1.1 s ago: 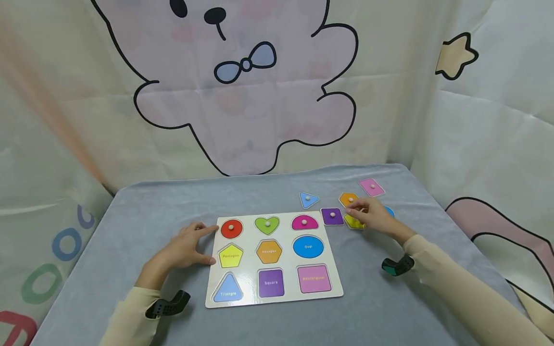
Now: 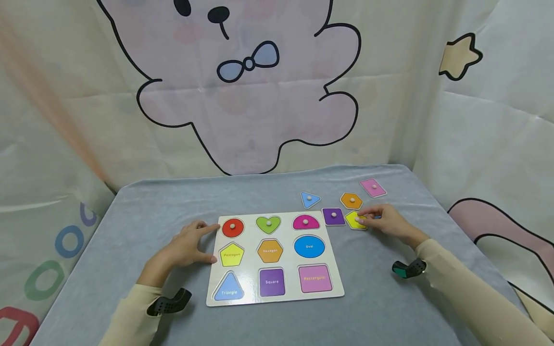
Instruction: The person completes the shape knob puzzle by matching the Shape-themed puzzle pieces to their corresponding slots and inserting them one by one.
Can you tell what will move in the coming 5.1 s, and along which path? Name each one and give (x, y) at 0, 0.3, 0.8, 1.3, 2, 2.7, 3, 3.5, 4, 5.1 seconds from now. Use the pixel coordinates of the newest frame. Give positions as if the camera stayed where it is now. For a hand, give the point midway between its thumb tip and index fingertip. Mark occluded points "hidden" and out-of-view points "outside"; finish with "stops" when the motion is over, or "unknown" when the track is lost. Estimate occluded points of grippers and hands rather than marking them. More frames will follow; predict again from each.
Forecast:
yellow pentagon puzzle piece: (356, 220) (356, 220) (356, 219) (356, 220) (354, 218) (345, 214) (342, 213) (330, 215) (320, 218) (289, 231)
right hand: (364, 219) (362, 221) (361, 221) (361, 221) (360, 218) (352, 214) (348, 213) (336, 216) (327, 218) (292, 232)

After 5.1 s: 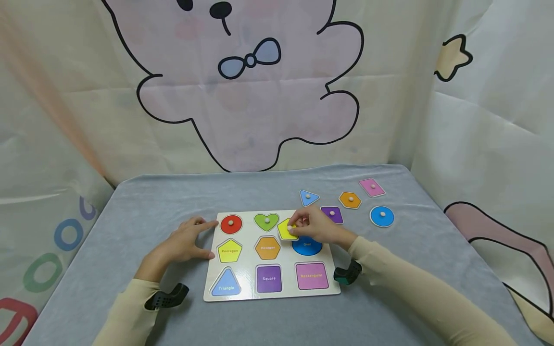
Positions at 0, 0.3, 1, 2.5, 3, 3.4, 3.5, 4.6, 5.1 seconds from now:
yellow pentagon puzzle piece: (289, 230) (282, 233) (266, 240) (233, 250) stops
right hand: (292, 230) (285, 233) (269, 242) (235, 251) (230, 252) (229, 252) (229, 252) (235, 247) (243, 246)

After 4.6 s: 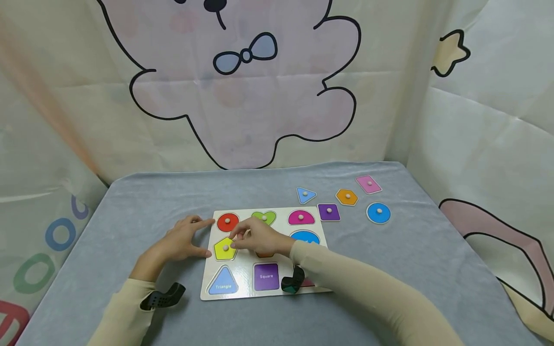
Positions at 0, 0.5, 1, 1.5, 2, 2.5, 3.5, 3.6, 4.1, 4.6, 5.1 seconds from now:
right hand: (232, 245) (241, 244) (261, 228) (278, 216) (298, 211) (315, 204) (339, 198) (341, 198) (351, 195) stops

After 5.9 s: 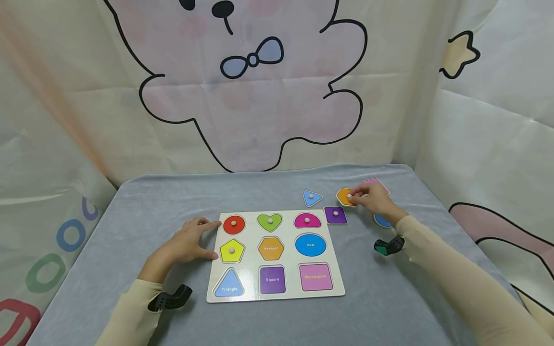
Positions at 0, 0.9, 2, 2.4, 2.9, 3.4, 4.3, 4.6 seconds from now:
orange hexagon puzzle piece: (347, 197) (335, 203) (318, 216) (312, 222) (302, 228) (292, 235) (272, 246) (270, 247)
right hand: (354, 198) (342, 203) (324, 218) (319, 223) (307, 230) (297, 237) (276, 249) (275, 250)

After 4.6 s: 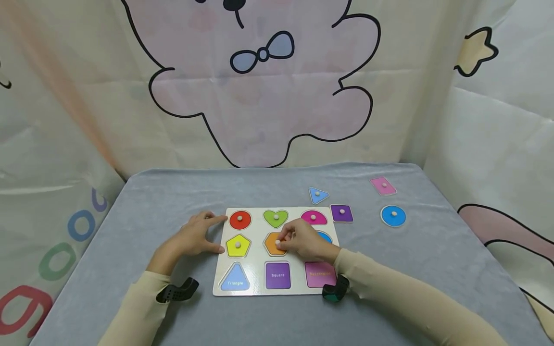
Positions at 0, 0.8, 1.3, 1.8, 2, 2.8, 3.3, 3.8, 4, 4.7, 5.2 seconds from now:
right hand: (281, 247) (280, 248) (286, 231) (301, 219) (309, 214) (324, 199) (340, 197) (347, 198) (349, 198) (361, 203) (371, 204)

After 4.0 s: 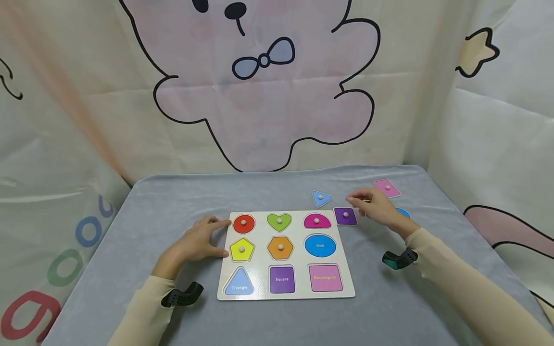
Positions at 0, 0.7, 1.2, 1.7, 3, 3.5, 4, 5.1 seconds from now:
blue oval puzzle piece: (402, 214) (402, 214) (402, 214) (402, 214) (397, 218) (397, 218) (393, 216) (373, 219)
right hand: (352, 201) (364, 205) (374, 206) (389, 210) (404, 216) (403, 216) (400, 216) (379, 219)

